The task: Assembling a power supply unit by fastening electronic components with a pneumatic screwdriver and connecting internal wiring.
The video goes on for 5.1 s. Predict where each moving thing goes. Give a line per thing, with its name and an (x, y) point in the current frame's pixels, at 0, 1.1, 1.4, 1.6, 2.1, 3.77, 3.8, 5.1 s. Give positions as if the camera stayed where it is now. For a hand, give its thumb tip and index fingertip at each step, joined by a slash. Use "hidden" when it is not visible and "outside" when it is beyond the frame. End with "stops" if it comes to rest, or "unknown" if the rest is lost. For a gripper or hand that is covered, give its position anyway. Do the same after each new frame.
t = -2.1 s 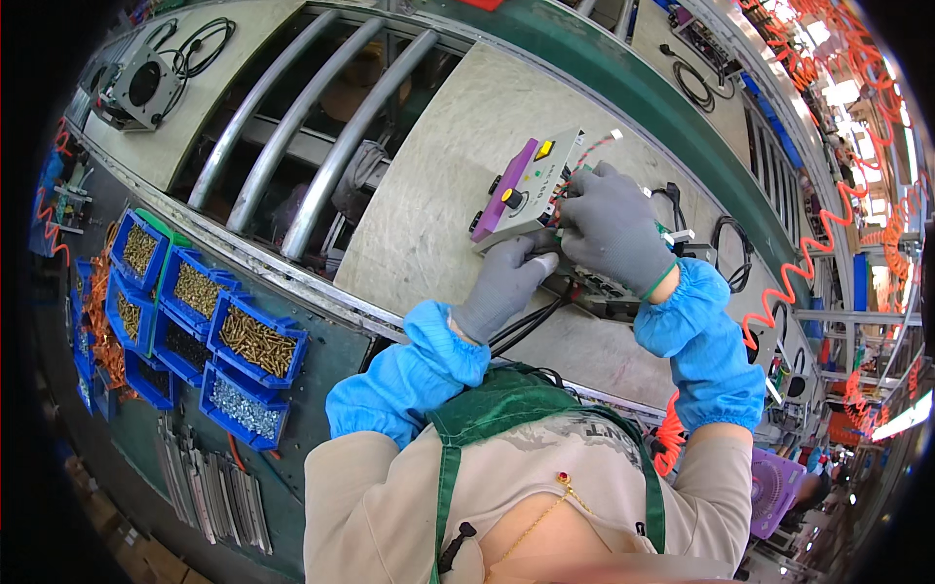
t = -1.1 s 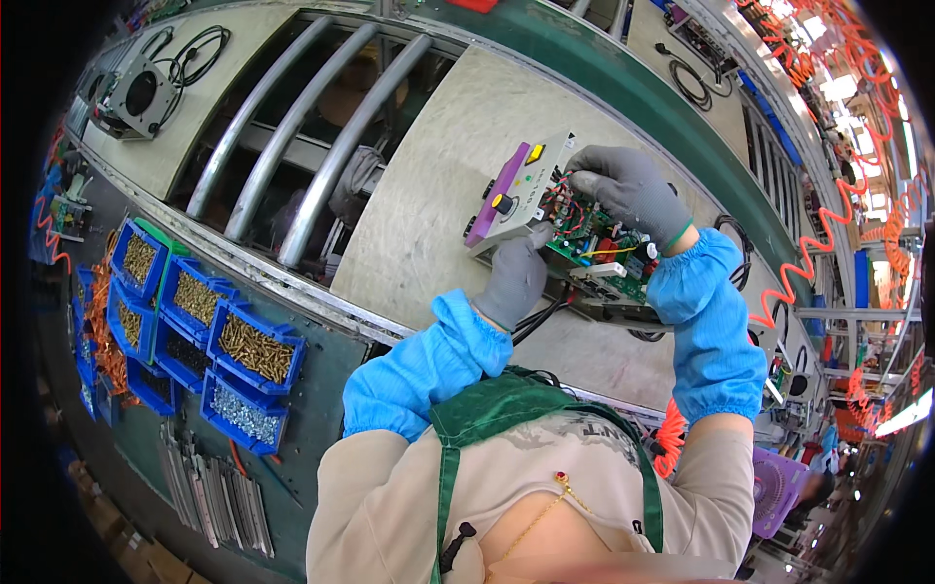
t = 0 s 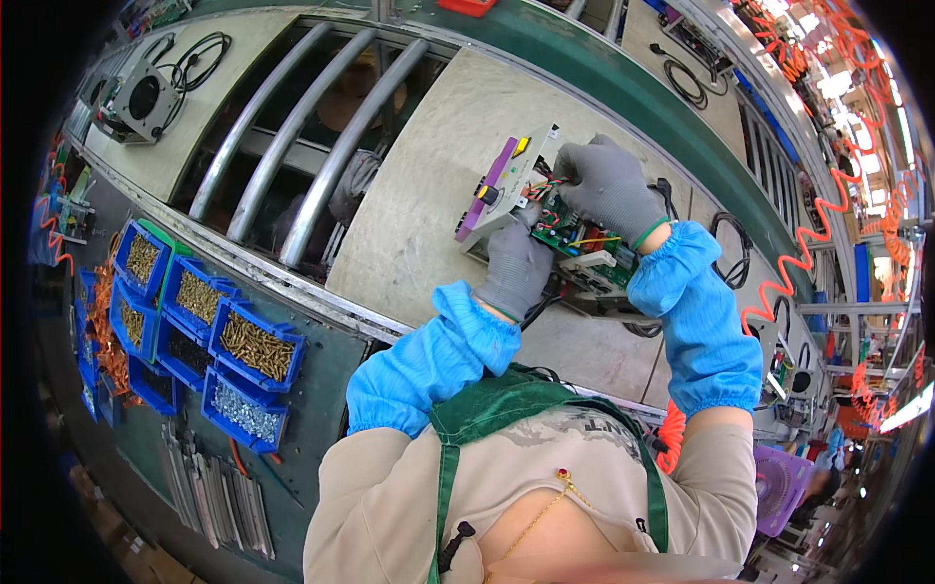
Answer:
left hand: (536, 214)/(534, 200) (527, 234)/(539, 222) (527, 243)/(529, 218) (539, 239)/(533, 204) (558, 236)/(550, 204) (527, 246)/(538, 214) (529, 247)/(539, 215) (532, 225)/(535, 208)
right hand: (564, 188)/(564, 176) (600, 154)/(604, 174) (594, 148)/(581, 185) (587, 150)/(577, 190) (593, 153)/(573, 187) (575, 100)/(591, 169) (569, 103)/(588, 171) (567, 196)/(572, 189)

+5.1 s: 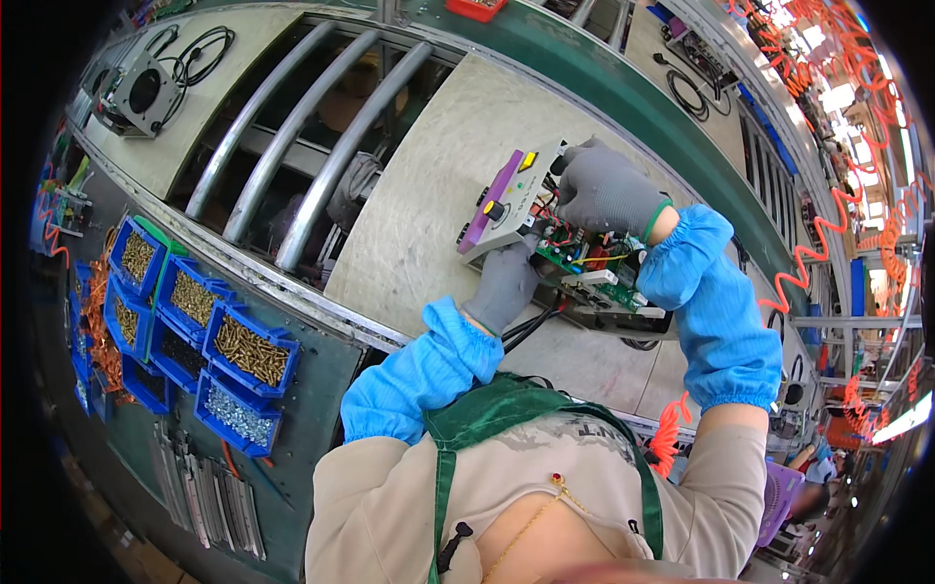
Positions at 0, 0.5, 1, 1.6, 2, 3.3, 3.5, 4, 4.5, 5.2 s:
black-sleeved wires with white connector: (529, 326) (529, 326) (529, 326) (519, 324) (545, 323) (583, 307) (578, 321) (563, 334) (569, 308) (593, 314)
left hand: (534, 237)/(537, 219) (536, 232)/(542, 214) (536, 234)/(544, 217) (489, 351)/(494, 320) (520, 342)/(536, 303) (570, 324)/(580, 293) (564, 330)/(574, 311) (551, 341)/(559, 323) (550, 294)/(563, 303) (575, 243)/(580, 227)
right hand: (570, 210)/(575, 203) (577, 207)/(582, 203) (571, 208)/(573, 204) (625, 267)/(618, 255) (571, 247)/(554, 209) (563, 319)/(566, 287) (565, 333)/(564, 305) (546, 343)/(555, 303) (566, 320)/(576, 302) (593, 314)/(585, 295)

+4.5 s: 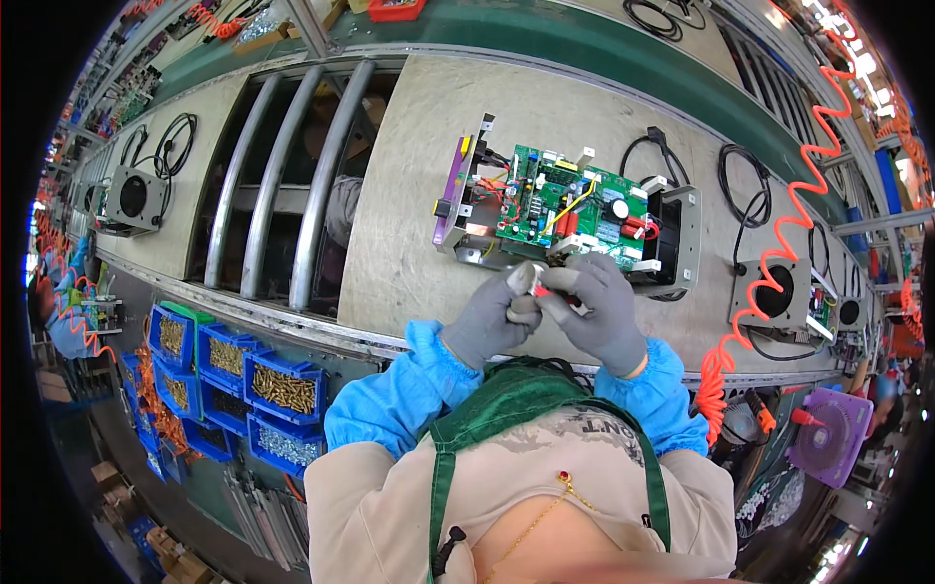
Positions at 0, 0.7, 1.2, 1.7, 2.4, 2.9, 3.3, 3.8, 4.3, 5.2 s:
black-sleeved wires with white connector: (539, 286) (556, 289) (548, 286) (555, 227) (568, 236) (575, 247) (574, 248) (575, 243) (575, 243) (586, 252)
left hand: (528, 272)/(549, 276) (538, 213)/(540, 195) (541, 192)/(537, 183) (535, 267)/(537, 264) (570, 214)/(546, 193) (551, 214)/(541, 195) (554, 233)/(547, 207) (563, 232)/(548, 204) (565, 228)/(543, 205) (464, 268)/(452, 247)
right hand: (551, 296)/(552, 275) (571, 285)/(558, 266) (569, 277)/(562, 270) (568, 215)/(566, 199) (591, 214)/(593, 199) (579, 213)/(577, 206) (571, 215)/(572, 197) (574, 207)/(582, 195) (575, 212)/(595, 213) (626, 295)/(637, 287)

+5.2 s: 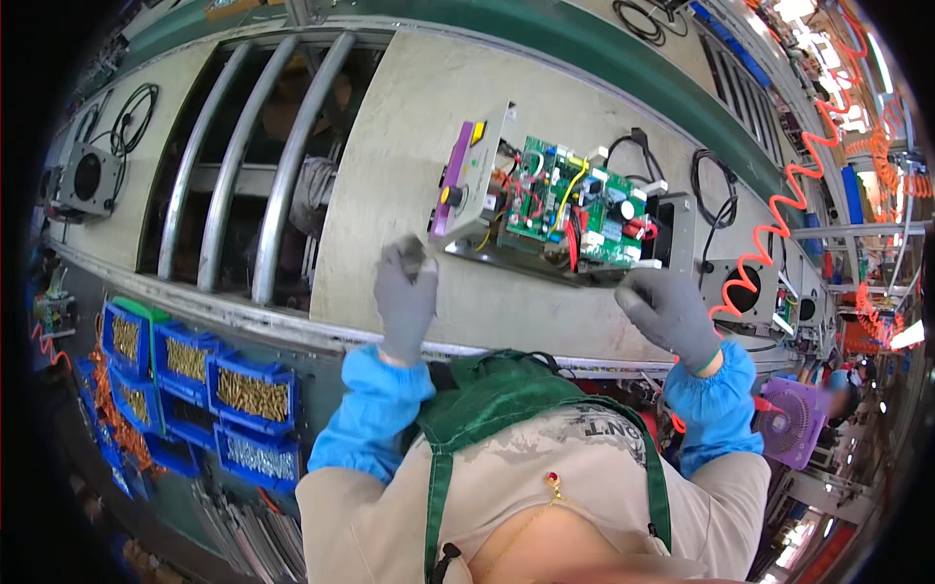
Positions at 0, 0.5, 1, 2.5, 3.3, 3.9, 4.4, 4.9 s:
pneumatic screwdriver: hidden hidden (626, 379) (482, 355) (468, 405) (452, 430) stops
left hand: (446, 260)/(432, 238) (467, 280)/(439, 241) (494, 381)/(487, 359) (250, 377)/(250, 370) (246, 356)/(243, 349) (313, 385)/(312, 371) (329, 373)/(345, 363) (326, 376)/(345, 375)
right hand: (619, 290)/(627, 283) (616, 281)/(626, 284) (634, 382)/(640, 362) (518, 356)/(498, 357) (502, 410)/(473, 402) (491, 475)/(443, 396) (486, 479)/(447, 401) (482, 478)/(444, 402)

